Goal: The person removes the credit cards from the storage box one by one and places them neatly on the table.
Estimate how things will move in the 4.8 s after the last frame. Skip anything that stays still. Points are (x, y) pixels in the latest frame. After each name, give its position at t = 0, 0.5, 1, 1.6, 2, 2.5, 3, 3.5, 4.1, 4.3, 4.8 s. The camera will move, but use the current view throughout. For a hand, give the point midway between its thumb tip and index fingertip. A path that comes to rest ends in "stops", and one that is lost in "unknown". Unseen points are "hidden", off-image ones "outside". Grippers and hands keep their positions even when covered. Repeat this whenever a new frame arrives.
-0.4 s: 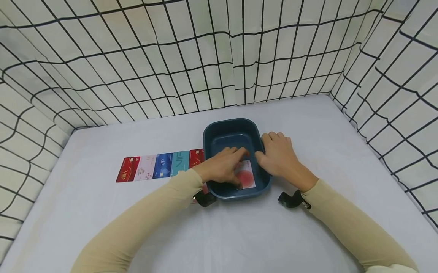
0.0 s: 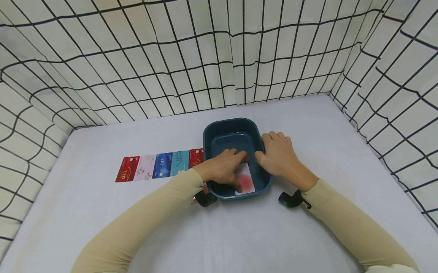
white card with red circles: (243, 179) (245, 178) (247, 172) (241, 165) (240, 164) (236, 162) (232, 169) (226, 164) (201, 161) (194, 164) (181, 173)
left hand: (237, 174) (239, 169) (240, 163) (236, 157) (235, 156) (229, 152) (225, 155) (219, 151) (193, 149) (185, 151) (172, 161)

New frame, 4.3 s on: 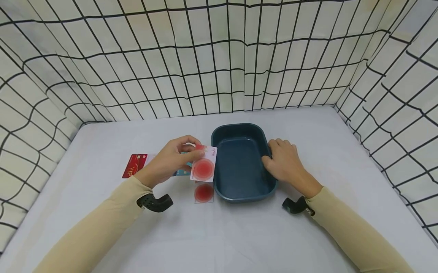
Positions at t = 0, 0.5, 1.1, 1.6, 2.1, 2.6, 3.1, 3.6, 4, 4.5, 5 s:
white card with red circles: (204, 164) (190, 173) (180, 182) (181, 187) (180, 189) (182, 189) stops
left hand: (196, 151) (181, 160) (172, 171) (173, 176) (171, 178) (172, 179) (174, 179) (175, 179) (174, 179) (168, 172) (155, 166)

